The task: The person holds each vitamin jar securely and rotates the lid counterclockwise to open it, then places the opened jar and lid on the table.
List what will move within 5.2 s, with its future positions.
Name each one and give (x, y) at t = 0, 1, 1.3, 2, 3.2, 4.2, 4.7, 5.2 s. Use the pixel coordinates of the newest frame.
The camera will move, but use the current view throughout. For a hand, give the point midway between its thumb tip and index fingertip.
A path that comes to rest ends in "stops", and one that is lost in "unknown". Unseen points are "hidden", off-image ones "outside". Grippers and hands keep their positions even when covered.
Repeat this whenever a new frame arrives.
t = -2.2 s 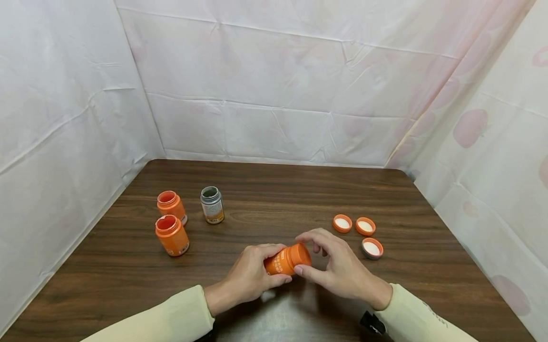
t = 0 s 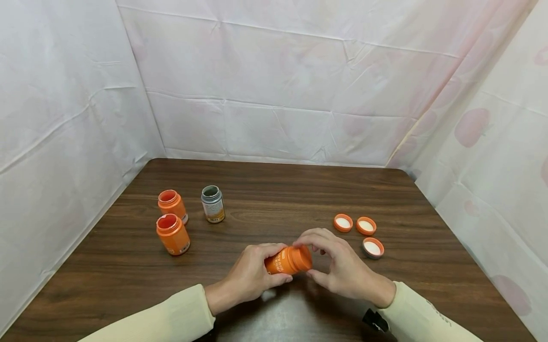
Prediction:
orange vitamin jar: (279, 261) (280, 261) (280, 261) (281, 260) (281, 257) (278, 250) (273, 245) (269, 241)
orange jar lid: (302, 257) (303, 254) (302, 254) (307, 252) (314, 250) (320, 249) (327, 241) (335, 237)
left hand: (290, 266) (291, 266) (291, 266) (289, 265) (287, 260) (284, 254) (279, 250) (273, 245)
right hand: (300, 261) (297, 256) (297, 259) (302, 258) (312, 256) (322, 253) (331, 248) (337, 243)

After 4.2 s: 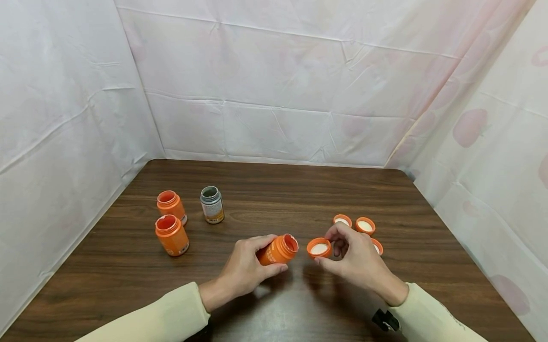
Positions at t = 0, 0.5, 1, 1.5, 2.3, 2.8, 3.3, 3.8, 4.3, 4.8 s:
orange vitamin jar: (277, 251) (272, 245) (268, 242) (266, 241) (264, 241) (264, 241) (256, 239) (249, 238) (237, 232) (224, 226)
orange jar lid: (319, 249) (326, 242) (334, 238) (341, 237) (343, 240) (344, 244) (343, 244) (343, 244) (343, 244) hidden
left hand: (283, 255) (278, 251) (272, 246) (270, 245) (268, 245) (268, 246) (260, 244) (251, 241) (237, 234) (223, 226)
right hand: (321, 253) (330, 248) (336, 243) (342, 241) (345, 243) (348, 250) (344, 242) (333, 238) (325, 241) (320, 248)

